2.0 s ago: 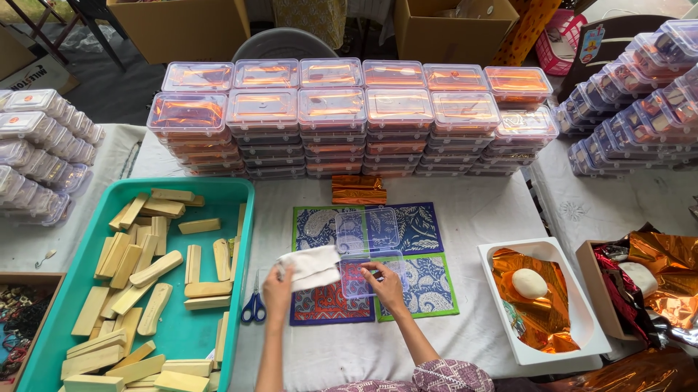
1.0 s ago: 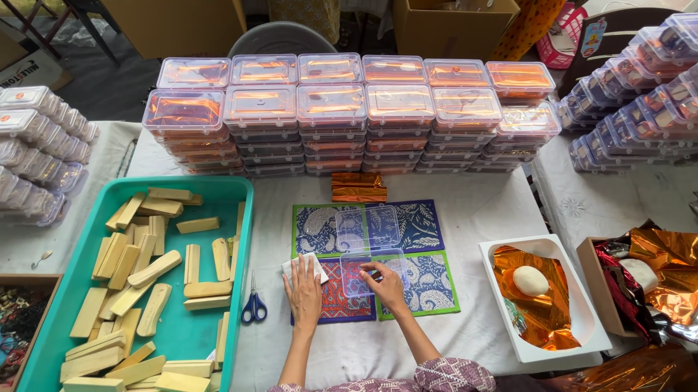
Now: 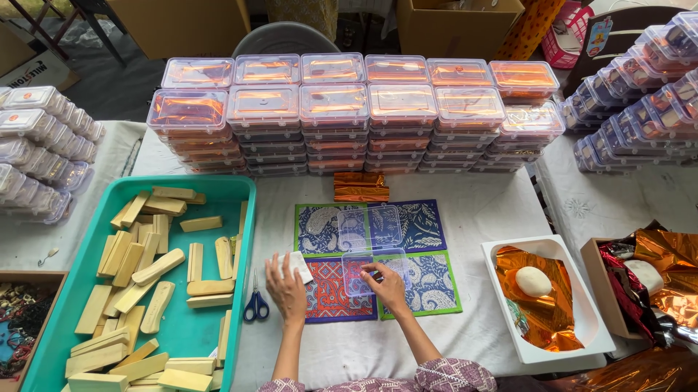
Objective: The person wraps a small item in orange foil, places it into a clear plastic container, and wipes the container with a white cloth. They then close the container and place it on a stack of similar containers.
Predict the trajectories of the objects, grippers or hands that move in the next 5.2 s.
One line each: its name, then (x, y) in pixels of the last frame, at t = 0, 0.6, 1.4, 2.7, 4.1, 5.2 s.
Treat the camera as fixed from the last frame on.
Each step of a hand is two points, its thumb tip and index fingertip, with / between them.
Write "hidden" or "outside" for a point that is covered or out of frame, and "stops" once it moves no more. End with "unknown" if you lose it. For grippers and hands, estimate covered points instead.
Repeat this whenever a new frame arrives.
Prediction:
white cloth: (296, 269) (280, 276) (285, 279) stops
orange foil-wrapped packet: (361, 194) (361, 194) (368, 195) (364, 254) (376, 292) (371, 284)
left hand: (293, 271)/(283, 255) (314, 258)/(300, 243) (354, 197)/(363, 185) (367, 259)/(359, 251) (367, 298)/(369, 281) (371, 293)/(363, 275)
right hand: (361, 274)/(362, 269) (360, 276)/(362, 273) (363, 277)/(365, 274) (378, 260)/(374, 252) (376, 283)/(373, 282) (374, 287)/(370, 273)

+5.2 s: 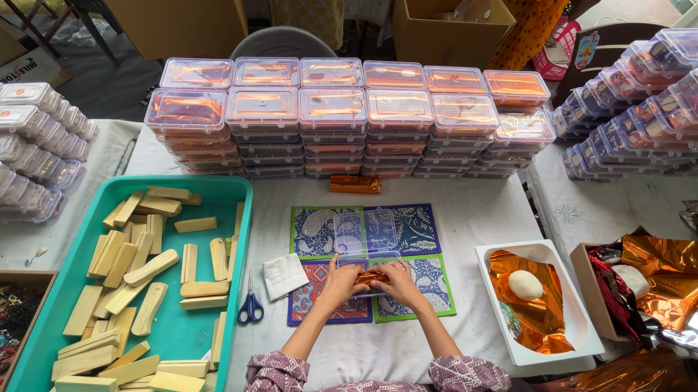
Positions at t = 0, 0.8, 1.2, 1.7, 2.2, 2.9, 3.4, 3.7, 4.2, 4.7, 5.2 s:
left hand: (369, 288)/(362, 272) (379, 300)/(367, 275) (375, 298)/(367, 274) (375, 298)/(367, 275) (361, 284)/(357, 263) (345, 281)/(351, 266) (344, 278)/(350, 265) (351, 284)/(343, 276) (360, 301)/(344, 276) (359, 304)/(355, 266) (355, 297)/(344, 278)
right hand: (373, 283)/(369, 269) (371, 284)/(368, 274) (375, 279)/(373, 266) (389, 275)/(382, 263) (370, 290)/(367, 271) (368, 290)/(366, 270) (364, 298)/(361, 274) stops

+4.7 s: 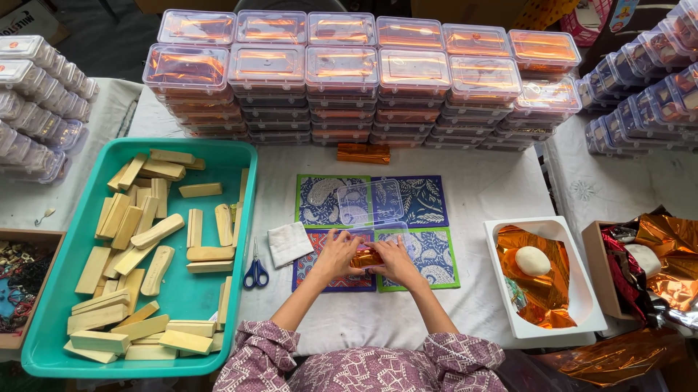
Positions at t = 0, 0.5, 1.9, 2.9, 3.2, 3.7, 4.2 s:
orange foil-wrapped packet: (363, 154) (363, 154) (363, 154) (358, 157) (368, 158) (369, 229) (373, 248)
left hand: (363, 276)/(360, 239) (360, 269)/(349, 250) (364, 269)/(354, 244) (369, 274)/(364, 238) (373, 276)/(357, 228) (374, 238)/(372, 227) (369, 246)/(366, 234)
right hand: (371, 271)/(367, 244) (368, 270)/(366, 245) (387, 214)/(391, 198) (365, 170)/(368, 146) (376, 171)/(380, 150) (379, 244)/(381, 221) (385, 262)/(383, 239)

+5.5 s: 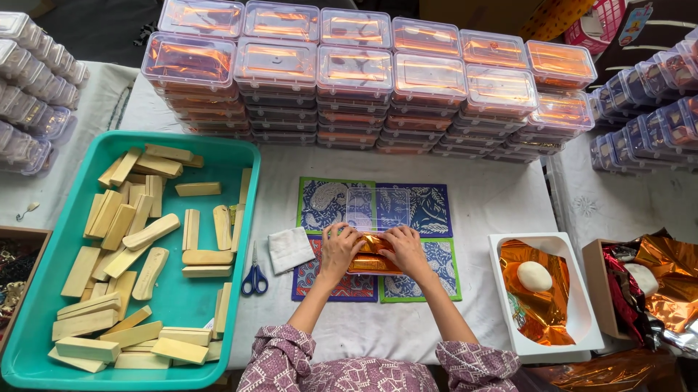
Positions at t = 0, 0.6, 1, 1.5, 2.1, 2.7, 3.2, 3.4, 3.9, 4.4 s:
left hand: (364, 243)/(360, 234) (338, 235)/(337, 230) (335, 237)/(336, 231) (334, 231)/(339, 226) (355, 248)/(342, 231) (353, 253)/(343, 236) (351, 256)/(356, 236) (367, 280)/(354, 236) stops
right hand: (379, 251)/(380, 234) (411, 226)/(419, 215) (436, 212)/(415, 209) (416, 236)/(413, 229) (405, 248)/(406, 233) (406, 249)/(404, 234) (401, 255)/(398, 240) (386, 281)/(398, 242) stops

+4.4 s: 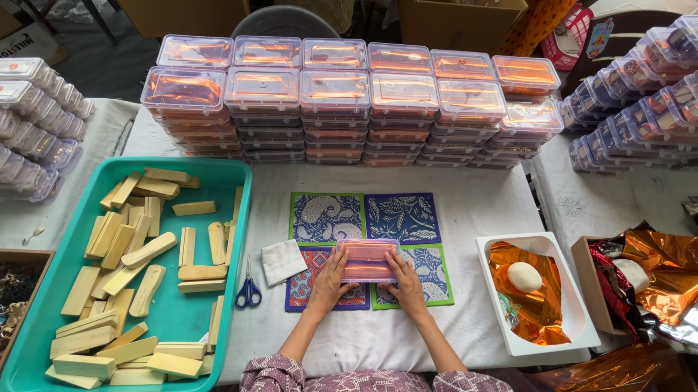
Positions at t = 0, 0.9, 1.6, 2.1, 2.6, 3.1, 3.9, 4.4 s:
white cloth: (282, 261) (282, 261) (282, 261) (282, 261) (282, 261) (282, 259) (379, 245) (357, 254)
left hand: (357, 285)/(347, 248) (357, 284)/(346, 250) (357, 287)/(345, 253) (357, 286)/(346, 254) (351, 285)/(341, 260) (294, 270)/(288, 267) (349, 233)/(347, 233) (340, 250)/(326, 215)
right hand: (379, 286)/(386, 252) (380, 291)/(385, 255) (382, 287)/(383, 256) (382, 287)/(385, 257) (382, 288)/(385, 257) (383, 289)/(386, 258) (385, 285)/(390, 272) (384, 288)/(388, 257)

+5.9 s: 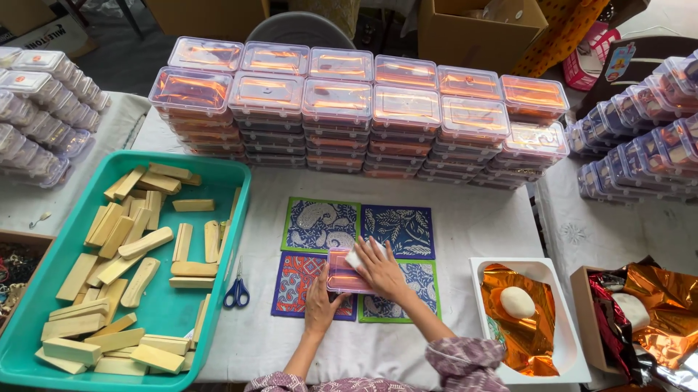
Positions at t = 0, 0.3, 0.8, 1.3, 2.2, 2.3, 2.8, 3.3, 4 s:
white cloth: (362, 259) (345, 267) (365, 260) (366, 273) (368, 275) (373, 267) (364, 281) (513, 297) (505, 328)
clear plastic container with hinged lid: (351, 273) (367, 268) (352, 270) (352, 268) (354, 270) (356, 271) stops
right hand: (356, 269)/(355, 244) (326, 276)/(327, 249) (347, 260)/(351, 235) (353, 284)/(353, 257) (359, 288)/(357, 262) (363, 279)/(364, 255) (363, 298)/(352, 275) (510, 301)/(514, 280) (414, 293)/(421, 281)

